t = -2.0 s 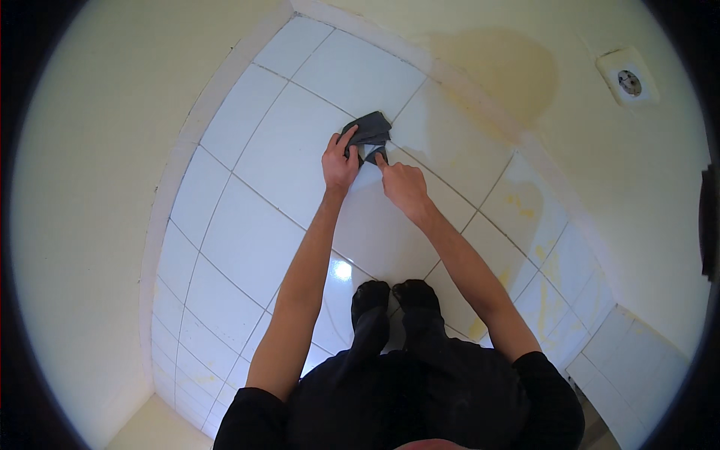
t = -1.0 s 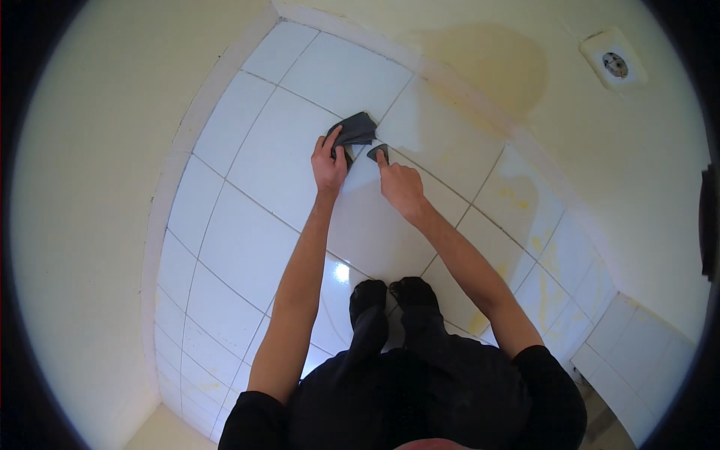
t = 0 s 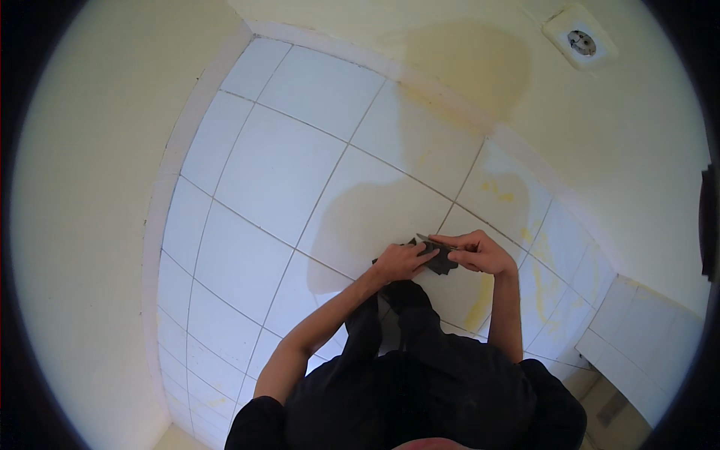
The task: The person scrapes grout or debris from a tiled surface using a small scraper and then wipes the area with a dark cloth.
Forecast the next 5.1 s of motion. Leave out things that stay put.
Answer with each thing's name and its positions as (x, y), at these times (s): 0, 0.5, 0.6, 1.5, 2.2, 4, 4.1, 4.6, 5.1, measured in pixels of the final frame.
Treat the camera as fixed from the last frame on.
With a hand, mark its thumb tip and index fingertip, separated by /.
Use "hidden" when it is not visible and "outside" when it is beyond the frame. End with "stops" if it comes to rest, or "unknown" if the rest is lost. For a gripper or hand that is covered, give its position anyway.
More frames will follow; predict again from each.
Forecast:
dark cloth: (431, 258) (306, 133) (340, 145) (395, 209) (394, 234) (348, 201) (337, 191) stops
small metal scraper: (436, 243) (443, 220) (444, 218) (467, 195) (460, 203) (428, 258) (421, 271) (419, 274) (414, 278)
left hand: (420, 267)/(437, 250) (306, 152)/(298, 132) (336, 170)/(333, 147) (385, 226)/(399, 208) (383, 251)/(400, 235) (338, 229)/(350, 211) (326, 212)/(332, 190) stops
right hand: (451, 258)/(435, 239) (458, 239)/(441, 217) (461, 237)/(444, 216) (468, 217)/(468, 194) (465, 227)/(463, 203) (437, 274)/(431, 255) (433, 287)/(422, 271) (429, 289)/(419, 273) (427, 293)/(414, 275)

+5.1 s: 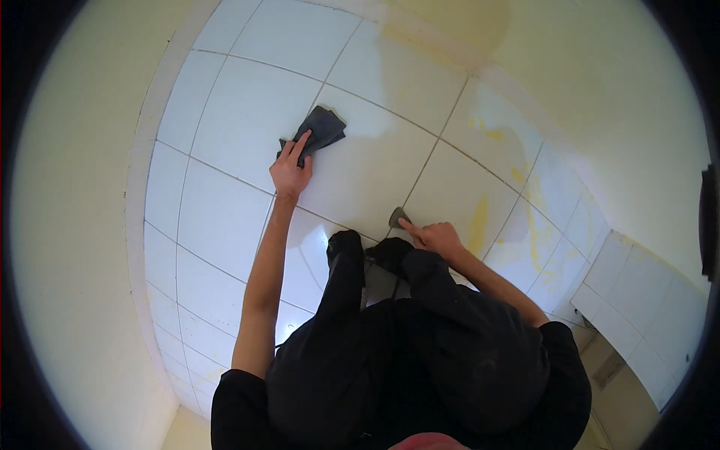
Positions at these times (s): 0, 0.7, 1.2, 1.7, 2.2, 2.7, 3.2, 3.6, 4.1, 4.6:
dark cloth: (316, 133) (316, 134) (317, 133) (411, 174) (267, 127) (396, 152) (376, 195) (222, 165) (356, 152) (259, 96)
small metal scraper: (401, 220) (403, 226) (391, 186) (448, 149) (444, 158) (460, 143) (459, 155) (453, 152) (439, 154) (436, 155)
left hand: (306, 156)/(309, 131) (305, 157)/(309, 132) (309, 158)/(309, 132) (410, 198)/(408, 169) (267, 129)/(270, 121) (398, 184)/(403, 170) (367, 223)/(380, 210) (224, 162)/(223, 157) (367, 165)/(368, 139) (256, 96)/(239, 83)
right hand: (416, 237)/(401, 217) (417, 246)/(402, 223) (402, 215)/(389, 196) (447, 171)/(452, 149) (444, 181)/(447, 159) (459, 168)/(464, 145) (458, 178)/(461, 156) (455, 174)/(458, 152) (441, 178)/(443, 154) (440, 179)/(441, 156)

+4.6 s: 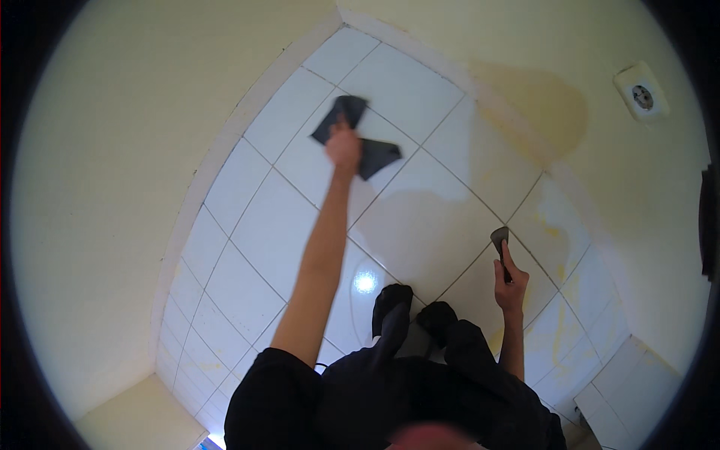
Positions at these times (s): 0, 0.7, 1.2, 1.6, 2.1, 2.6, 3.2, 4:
dark cloth: (356, 135) (274, 265) (360, 237) (547, 245) (570, 280) (436, 210) (429, 188) (405, 174)
small metal scraper: (501, 240) (453, 232) (526, 248) (592, 269) (603, 297) (478, 233) (455, 256) (585, 337)
left hand: (353, 134)/(340, 116) (262, 253)/(259, 253) (358, 243)/(356, 231) (548, 246)/(539, 242) (582, 288)/(580, 278) (431, 190)/(444, 181) (422, 191)/(430, 193) (410, 153)/(413, 160)
right hand: (497, 262)/(504, 242) (458, 236)/(455, 257) (523, 244)/(518, 255) (574, 262)/(561, 258) (586, 283)/(581, 281) (470, 243)/(468, 242) (456, 272)/(461, 274) (573, 326)/(565, 315)

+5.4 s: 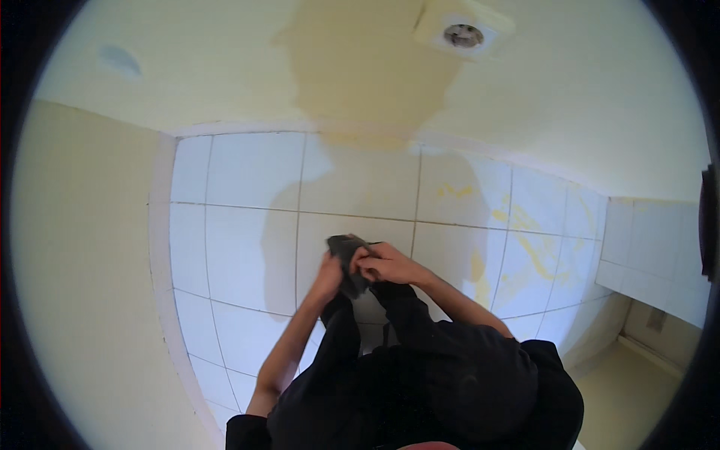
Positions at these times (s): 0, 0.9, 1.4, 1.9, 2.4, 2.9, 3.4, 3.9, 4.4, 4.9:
dark cloth: (349, 262) (268, 185) (341, 167) (377, 233) (267, 208) (364, 214) (286, 212) (332, 181) (363, 244) (301, 184)
small metal scraper: hidden (376, 251) (375, 254) (399, 238) (416, 231) (410, 231) (423, 221) (413, 224) (419, 219) (419, 228)
left hand: (339, 250)/(349, 243) (271, 177)/(259, 162) (360, 178)/(357, 147) (405, 241)/(407, 214) (255, 185)/(250, 188) (391, 203)/(392, 186) (283, 198)/(282, 184) (348, 163)/(345, 145) (376, 237)/(388, 225) (306, 169)/(302, 154)
right hand: (361, 264)/(357, 273) (374, 270)/(369, 276) (374, 270)/(371, 274) (394, 258)/(386, 263) (404, 249)/(396, 255) (399, 251)/(392, 257) (410, 238)/(403, 243) (404, 242)/(398, 247) (409, 239)/(403, 243) (409, 245)/(403, 249)

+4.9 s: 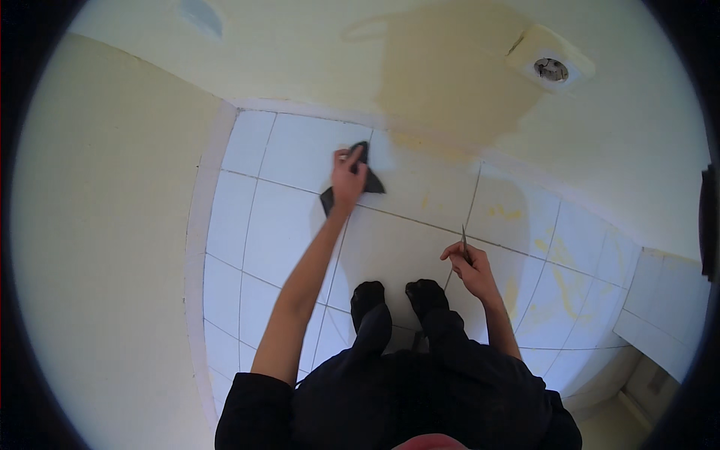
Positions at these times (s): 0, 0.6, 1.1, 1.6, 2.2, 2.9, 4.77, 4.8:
dark cloth: (354, 178) (409, 253) (382, 168) (371, 197) (451, 212) (426, 178) (389, 217) (403, 220)
small metal scraper: (465, 242) (477, 234) (461, 235) (419, 271) (410, 276) (405, 280) (403, 285) (403, 285)
left hand: (361, 164)/(360, 148) (437, 262)/(455, 254) (394, 161)/(404, 140) (380, 188)/(391, 166) (462, 203)/(474, 189) (434, 164)/(424, 140) (409, 206)/(415, 193) (426, 212)/(433, 199)
right hand: (452, 257)/(445, 260) (460, 248)/(454, 249) (454, 248)/(446, 250) (409, 294)/(398, 289) (402, 301)/(392, 297) (403, 305)/(392, 302) (406, 310)/(401, 313) (407, 311)/(401, 314)

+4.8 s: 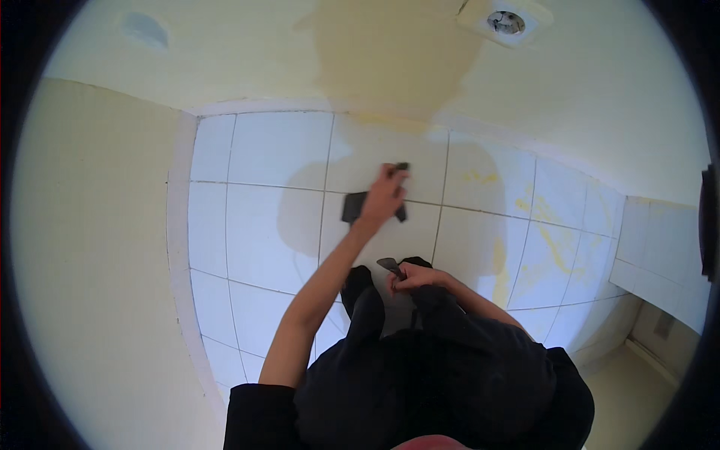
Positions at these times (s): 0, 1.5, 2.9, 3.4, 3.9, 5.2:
dark cloth: (378, 200) (395, 230) (342, 221) stops
small metal scraper: (389, 265) (464, 226) (415, 196) stops
left hand: (401, 188)/(405, 174) (400, 218)/(407, 206) (367, 210)/(371, 200) stops
right hand: (398, 290)/(392, 295) (485, 247)/(481, 237) (419, 219)/(418, 192) (418, 219)/(417, 193) (418, 216)/(418, 190) (419, 222)/(415, 193)

